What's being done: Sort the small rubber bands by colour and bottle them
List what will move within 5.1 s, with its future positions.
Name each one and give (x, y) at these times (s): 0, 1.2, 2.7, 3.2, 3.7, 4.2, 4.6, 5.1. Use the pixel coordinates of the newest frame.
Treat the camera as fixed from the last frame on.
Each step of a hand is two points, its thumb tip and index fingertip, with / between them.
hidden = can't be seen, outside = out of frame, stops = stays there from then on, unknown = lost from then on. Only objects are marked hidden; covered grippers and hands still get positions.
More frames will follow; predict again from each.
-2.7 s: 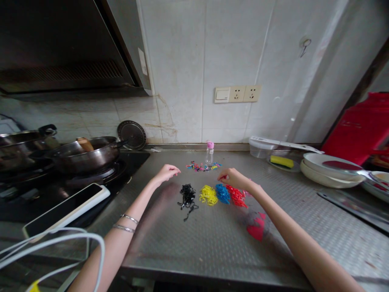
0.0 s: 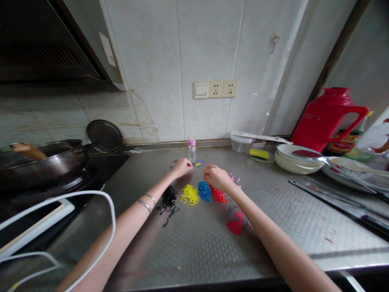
right hand: (209, 176)/(205, 179) (212, 168)/(208, 166) (208, 179)/(202, 177) (211, 184)/(209, 183) (212, 182)/(211, 181) (211, 177)/(209, 177) (208, 184)/(203, 185) (204, 193)/(200, 197)

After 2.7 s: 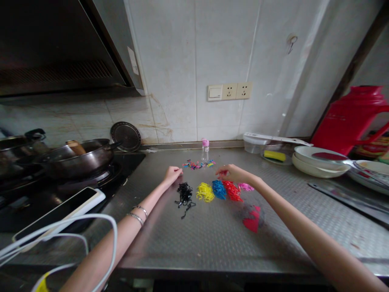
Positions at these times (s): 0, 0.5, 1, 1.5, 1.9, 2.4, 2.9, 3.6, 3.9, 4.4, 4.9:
left hand: (182, 170)/(183, 175) (182, 170)/(183, 175) (182, 170)/(183, 175) (182, 169)/(183, 174) (196, 174)/(199, 174) (210, 184)/(210, 189) (204, 171)/(208, 179) (196, 167)/(199, 174) (193, 166)/(196, 172) (184, 166)/(185, 167) (193, 168)/(193, 170)
right hand: (223, 177)/(217, 176) (225, 182)/(223, 181) (226, 181)/(225, 180) (226, 176)/(223, 175) (223, 182)/(218, 183) (219, 190)/(216, 194) (219, 185)/(215, 189) (218, 186)/(214, 189) (218, 188)/(214, 193) (223, 176)/(218, 180) (231, 169)/(226, 172)

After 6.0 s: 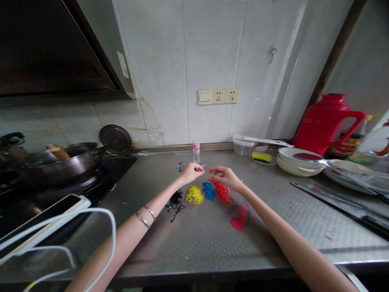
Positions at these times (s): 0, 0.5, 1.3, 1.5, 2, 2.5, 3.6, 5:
left hand: (204, 172)/(204, 173) (192, 172)/(193, 171) (164, 171)/(166, 169) (164, 171)/(166, 169) (165, 172)/(167, 171) (167, 173)/(169, 172) (177, 174)/(178, 176) (174, 170)/(174, 170)
right hand: (212, 176)/(209, 172) (221, 171)/(219, 169) (223, 170)/(220, 168) (215, 167)/(211, 165) (205, 165)/(206, 166) (213, 165)/(213, 166) (221, 169)/(216, 168) (208, 181)/(208, 183)

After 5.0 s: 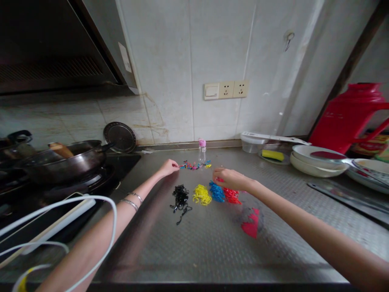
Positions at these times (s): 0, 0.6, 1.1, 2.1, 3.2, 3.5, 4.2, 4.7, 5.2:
small yellow rubber band: (208, 165) (208, 165) (209, 166) (209, 165) (199, 181) hidden hidden hidden hidden
left hand: (179, 169)/(180, 169) (182, 168)/(183, 170) (211, 184)/(213, 185) (196, 164)/(197, 170) (171, 164)/(173, 168) (175, 167)/(175, 168) (178, 164)/(180, 166) (206, 167)/(207, 168) (224, 181)/(226, 180)
right hand: (216, 181)/(216, 183) (221, 178)/(218, 179) (215, 166)/(210, 164) (212, 164)/(211, 165) (203, 180)/(199, 183) (210, 175)/(206, 177) (226, 175)/(223, 176) (228, 173)/(221, 169) (235, 171)/(230, 168)

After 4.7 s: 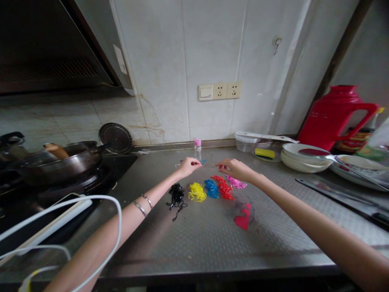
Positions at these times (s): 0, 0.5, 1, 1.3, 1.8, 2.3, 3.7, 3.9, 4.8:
small blue rubber band: hidden hidden (203, 162) (203, 162) (203, 162) (204, 160) (209, 171) (208, 179) hidden
left hand: (201, 166)/(202, 167) (218, 178)/(220, 177) (180, 165)/(182, 165) (174, 166)/(176, 167) (174, 166)/(176, 168) (173, 167)/(176, 168) (170, 165)/(173, 164) (174, 165)/(173, 164) (180, 163)/(181, 165)
right hand: (221, 170)/(215, 167) (228, 169)/(224, 166) (213, 164)/(211, 164) (206, 162)/(205, 162) (205, 160)/(204, 161) (206, 160)/(204, 160) (211, 172)/(209, 174) (212, 179)/(209, 181) (212, 170)/(211, 172)

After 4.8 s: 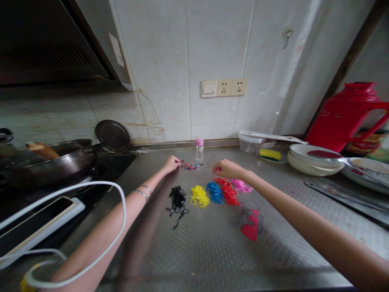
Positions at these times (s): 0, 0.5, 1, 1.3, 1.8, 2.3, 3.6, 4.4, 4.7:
small pink rubber band: hidden hidden (199, 165) (200, 164) (234, 168) (242, 168) hidden hidden hidden
small red rubber band: hidden hidden (180, 164) (178, 160) (216, 166) (227, 168) hidden hidden hidden
small black rubber band: hidden hidden hidden hidden hidden hidden (203, 166) (196, 177) (182, 190)
left hand: (180, 164)/(181, 165) (181, 165)/(183, 168) (180, 165)/(181, 168) (178, 160)/(179, 162) (215, 166)/(216, 167) (228, 167)/(227, 171) (196, 167)/(196, 168) (191, 165)/(192, 166) (177, 182)/(179, 182)
right hand: (216, 172)/(214, 174) (206, 168)/(202, 166) (201, 165)/(201, 166) (203, 164)/(202, 165) (237, 168)/(235, 171) (246, 168)/(242, 169) (205, 164)/(204, 165) (201, 178)/(198, 179) (187, 190)/(183, 192)

